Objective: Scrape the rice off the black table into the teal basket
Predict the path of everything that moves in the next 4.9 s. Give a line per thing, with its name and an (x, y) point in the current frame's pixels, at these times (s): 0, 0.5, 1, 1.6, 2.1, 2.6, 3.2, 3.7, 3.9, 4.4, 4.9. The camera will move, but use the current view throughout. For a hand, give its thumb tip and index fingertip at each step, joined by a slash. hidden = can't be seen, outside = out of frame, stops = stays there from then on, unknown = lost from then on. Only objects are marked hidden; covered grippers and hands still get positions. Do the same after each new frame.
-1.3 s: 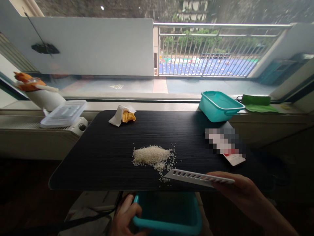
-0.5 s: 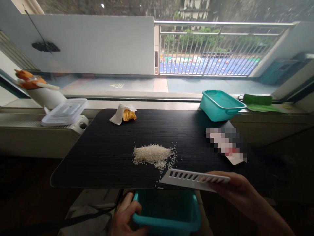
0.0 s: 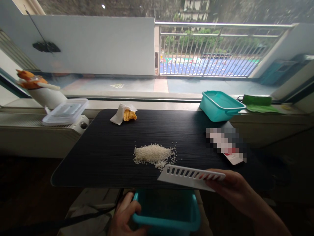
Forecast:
white slotted plastic scraper: (190, 177) (188, 168) (191, 175) (181, 173) (179, 181) (179, 182) (204, 145) (195, 165) (195, 160) (176, 165) (204, 176)
right hand: (205, 181)/(198, 178) (202, 174)/(196, 172) (206, 180)/(200, 178) (194, 176)/(188, 175) (193, 181)/(187, 181) (193, 181)/(187, 183) (213, 153)/(211, 149) (209, 172)/(203, 168) (205, 166)/(199, 162) (189, 167)/(182, 166) (218, 182)/(210, 177)

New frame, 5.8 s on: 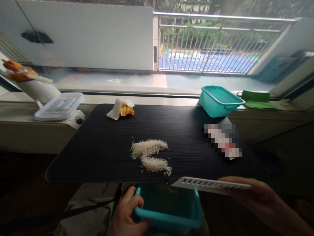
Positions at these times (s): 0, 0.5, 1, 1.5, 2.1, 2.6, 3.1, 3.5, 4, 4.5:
white slotted plastic scraper: (210, 186) (199, 177) (195, 175) (182, 165) (184, 174) (183, 175) (179, 175) (173, 177) (176, 179) (190, 170)
teal plastic basket: (169, 208) (168, 207) (168, 208) (166, 207) (164, 206) (163, 206) (161, 205) stops
left hand: (143, 213)/(138, 217) (141, 214)/(138, 216) (141, 214)/(138, 216) (140, 215)/(138, 215) (140, 213)/(135, 215) (139, 212)/(134, 215) (137, 212)/(132, 215) stops
right hand: (226, 187)/(218, 181) (215, 180)/(207, 176) (210, 182)/(202, 178) (194, 169)/(188, 167) (196, 175)/(189, 175) (198, 179)/(191, 178) (193, 176)/(185, 177) (187, 177)/(180, 179) (189, 178)/(183, 179) (202, 176)/(196, 171)

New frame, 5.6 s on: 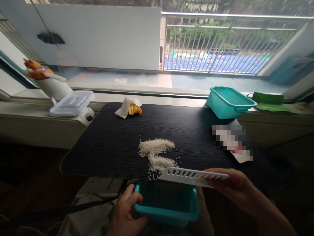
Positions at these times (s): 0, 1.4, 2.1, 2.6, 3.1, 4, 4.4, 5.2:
white slotted plastic scraper: (192, 177) (188, 173) (182, 169) (175, 172) (186, 174) (206, 169) (205, 170) (215, 178)
teal plastic basket: (167, 203) (166, 203) (166, 203) (164, 202) (164, 205) (176, 210) stops
left hand: (144, 208)/(138, 211) (142, 209)/(138, 211) (143, 209)/(138, 211) (140, 209)/(137, 210) (138, 217)/(137, 216) (149, 218)/(147, 220) (151, 213)/(149, 213) (150, 211)/(147, 213)
right hand: (207, 179)/(199, 178) (203, 177)/(195, 176) (196, 174)/(188, 173) (189, 174)/(182, 175) (200, 180)/(192, 178) (222, 178)/(212, 172) (220, 177)/(211, 173) (234, 186)/(226, 179)

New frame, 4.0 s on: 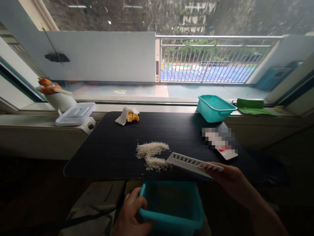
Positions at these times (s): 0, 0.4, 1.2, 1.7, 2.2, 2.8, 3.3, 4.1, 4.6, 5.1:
white slotted plastic scraper: (194, 165) (193, 166) (201, 172) (194, 175) (189, 174) (189, 158) (183, 164) (181, 167) (195, 170) (188, 173)
teal plastic basket: (171, 207) (173, 207) (172, 205) (171, 205) (169, 204) stops
left hand: (146, 217)/(144, 217) (148, 213)/(146, 211) (147, 210)/(144, 210) (145, 211)/(143, 212) (145, 209)/(142, 211) (143, 210)/(141, 209) (143, 209)/(141, 209) (143, 207)/(139, 209) (142, 210)/(140, 209) (142, 211)/(140, 211)
right hand: (206, 171)/(199, 168) (205, 170)/(198, 168) (215, 176)/(210, 172) (206, 174)/(201, 174) (201, 173)/(195, 174) (199, 162)/(195, 161) (194, 166)/(188, 164) (193, 170)/(187, 168) (208, 173)/(202, 169) (199, 175)/(194, 175)

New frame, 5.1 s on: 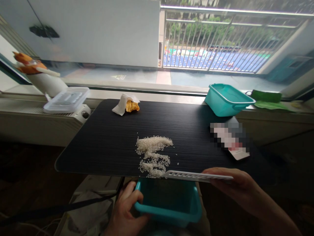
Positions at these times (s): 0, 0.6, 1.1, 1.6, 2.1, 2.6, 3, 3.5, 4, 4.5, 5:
white slotted plastic scraper: (197, 176) (191, 177) (180, 175) (179, 175) (187, 176) (196, 174) (192, 171) (186, 174) (185, 173) (180, 167) (174, 166)
teal plastic basket: (168, 202) (165, 201) (162, 200) (161, 200) (164, 201) (164, 201) (164, 201) (164, 201) (163, 200) (161, 199) (160, 199)
left hand: (142, 208)/(140, 209) (141, 209)/(138, 210) (138, 209)/(135, 209) (136, 209)/(134, 208) (139, 209)/(136, 210) (140, 209)/(136, 209) (139, 209)/(137, 209) (139, 209)/(136, 210) (139, 208)/(135, 210) (137, 208)/(133, 208) (136, 208)/(133, 209)
right hand: (211, 180)/(204, 179) (202, 178)/(195, 178) (196, 177)/(187, 179) (194, 177)/(185, 178) (203, 179)/(195, 178) (211, 178)/(204, 173) (206, 177)/(200, 172) (202, 177)/(195, 174) (199, 175)/(192, 173) (193, 172)/(186, 170) (187, 172)/(180, 170)

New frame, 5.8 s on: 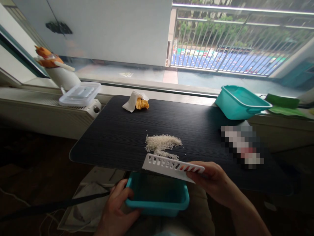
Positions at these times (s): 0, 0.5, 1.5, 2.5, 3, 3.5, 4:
white slotted plastic scraper: (172, 167) (189, 167) (189, 174) (194, 169) (207, 172) (204, 176) (200, 174)
teal plastic basket: (157, 193) (167, 198) (168, 197) (165, 196) (171, 200) stops
left hand: (135, 203)/(132, 205) (140, 206)/(139, 206) (143, 204)/(141, 204) (140, 203)/(138, 204) (145, 205)/(144, 205) stops
right hand: (186, 173)/(180, 173) (203, 174)/(196, 172) (205, 177)/(197, 177) (208, 176)/(200, 174) (223, 180)/(216, 175) (222, 181)/(213, 176) (216, 178)/(209, 175)

